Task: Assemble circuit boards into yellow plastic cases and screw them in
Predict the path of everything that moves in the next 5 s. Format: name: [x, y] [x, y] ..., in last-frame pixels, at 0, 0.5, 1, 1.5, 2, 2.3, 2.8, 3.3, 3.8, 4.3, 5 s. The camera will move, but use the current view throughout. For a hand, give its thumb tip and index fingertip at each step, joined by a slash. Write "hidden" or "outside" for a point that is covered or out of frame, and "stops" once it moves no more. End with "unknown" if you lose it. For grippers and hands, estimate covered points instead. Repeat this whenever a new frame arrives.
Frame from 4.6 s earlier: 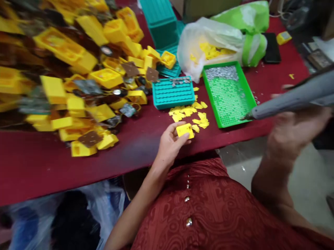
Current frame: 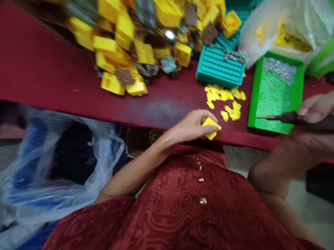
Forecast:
yellow plastic case: hidden hidden hidden hidden [141, 22] [146, 48] [143, 42] [192, 17] [176, 25] [169, 40] [184, 107]
small circuit board with wired buzzer: hidden hidden hidden hidden hidden hidden hidden hidden hidden [192, 13] [194, 92]
left hand: [219, 129]/[217, 126] [139, 137]/[141, 135] [116, 47]/[120, 40] [137, 30]/[130, 22] [150, 39]/[139, 7] [153, 54]/[142, 26] [147, 49]/[140, 19] [163, 39]/[157, 2] [179, 40]/outside [185, 48]/[173, 20] [186, 107]/[187, 99]

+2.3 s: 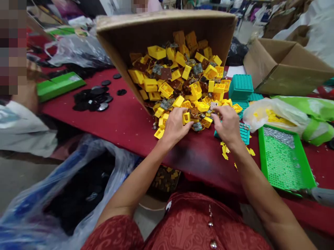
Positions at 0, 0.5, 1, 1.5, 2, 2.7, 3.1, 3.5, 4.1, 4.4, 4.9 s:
yellow plastic case: [186, 118] [186, 116] [214, 110] [204, 110] [202, 118] [206, 155] [208, 162] [210, 165] [215, 165] stops
small circuit board with wired buzzer: hidden hidden hidden hidden [214, 108] [213, 145] [214, 153] [216, 155] [223, 154] [224, 155] [227, 154]
left hand: [189, 121]/[187, 110] [187, 119]/[188, 108] [199, 118]/[199, 106] [205, 116]/[206, 101] [211, 124]/[205, 110] [209, 156]/[208, 149] [215, 160]/[211, 157] [217, 161]/[213, 160] [216, 161]/[218, 157] [219, 164]/[219, 157] [222, 162]/[220, 155]
right hand: [212, 113]/[210, 110] [206, 108]/[204, 107] [217, 109]/[215, 110] [210, 96]/[210, 98] [218, 111]/[218, 111] [226, 152]/[227, 146] [223, 164]/[222, 162] [225, 165]/[221, 163] [221, 167]/[219, 166] stops

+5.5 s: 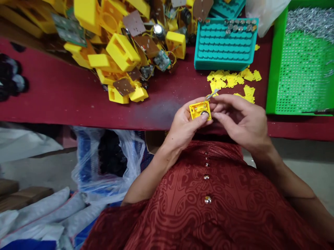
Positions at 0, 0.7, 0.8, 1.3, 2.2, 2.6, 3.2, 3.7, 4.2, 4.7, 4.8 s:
yellow plastic case: [200, 112] [205, 114] [205, 116] [199, 116] [186, 111] [180, 112] [192, 117] [196, 114] [201, 112] stops
small circuit board with wired buzzer: [212, 94] [225, 96] [226, 99] [219, 105] [195, 101] [180, 125] [192, 119] [196, 116] [202, 114] stops
left hand: [215, 114]/[208, 100] [220, 119]/[217, 102] [218, 117]/[217, 104] [209, 119]/[207, 107] [191, 106]/[193, 101] [184, 110]/[190, 103] [190, 118]/[196, 102] [201, 125]/[199, 101] [208, 126]/[205, 99] [207, 122]/[205, 102] [206, 123]/[205, 101]
right hand: [215, 113]/[210, 103] [227, 104]/[227, 89] [224, 102]/[224, 94] [222, 98]/[216, 112] [197, 101]/[200, 104] [187, 129]/[180, 130] [196, 118]/[192, 121] [200, 113]/[198, 115] [204, 111]/[204, 113] [210, 112]/[203, 113] [212, 108]/[205, 110]

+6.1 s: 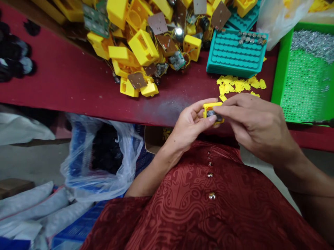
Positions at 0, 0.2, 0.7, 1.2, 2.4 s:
grey electric screwdriver: [333, 121] [333, 121] [333, 121] hidden outside
yellow plastic case: [213, 112] [213, 114] [211, 117] [227, 108] [232, 110]
small circuit board with wired buzzer: [212, 114] [214, 115] [211, 118] [227, 108] [232, 110]
left hand: [224, 119]/[219, 103] [224, 118]/[220, 103] [221, 115]/[217, 104] [237, 108]/[226, 98] [244, 110]/[231, 101]
right hand: [226, 113]/[214, 116] [225, 108]/[216, 110] [217, 114]/[218, 117] unknown

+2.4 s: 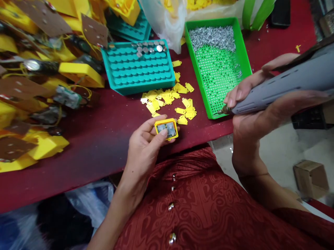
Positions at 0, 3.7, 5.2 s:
grey electric screwdriver: [287, 85] [213, 147] [213, 147]
yellow plastic case: [166, 129] [129, 138] [121, 132]
small circuit board with wired buzzer: [166, 129] [123, 139] hidden
left hand: [174, 127]/[165, 117] [132, 140]/[135, 115] [130, 134]/[125, 118]
right hand: [318, 91]/[258, 66] [214, 56]/[216, 44] [103, 127]/[104, 129]

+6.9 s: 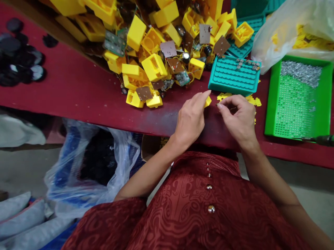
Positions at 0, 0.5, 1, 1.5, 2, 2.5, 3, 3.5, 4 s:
yellow plastic case: [207, 101] [207, 108] [211, 120] [211, 118] [208, 116] [199, 98] [199, 107] [191, 105] [187, 105]
left hand: [202, 107]/[212, 93] [208, 111]/[208, 95] [214, 124]/[221, 117] [213, 122]/[215, 110] [208, 119]/[211, 106] [193, 103]/[206, 88] [201, 111]/[199, 98] [192, 108]/[189, 95] [188, 108]/[185, 96]
right hand: [220, 105]/[218, 108] [216, 104]/[213, 106] [215, 116]/[211, 118] [222, 103]/[219, 105] [221, 103]/[218, 104] [218, 103]/[217, 105] [205, 105]/[204, 107] [209, 100]/[209, 104] [206, 109]/[204, 114]

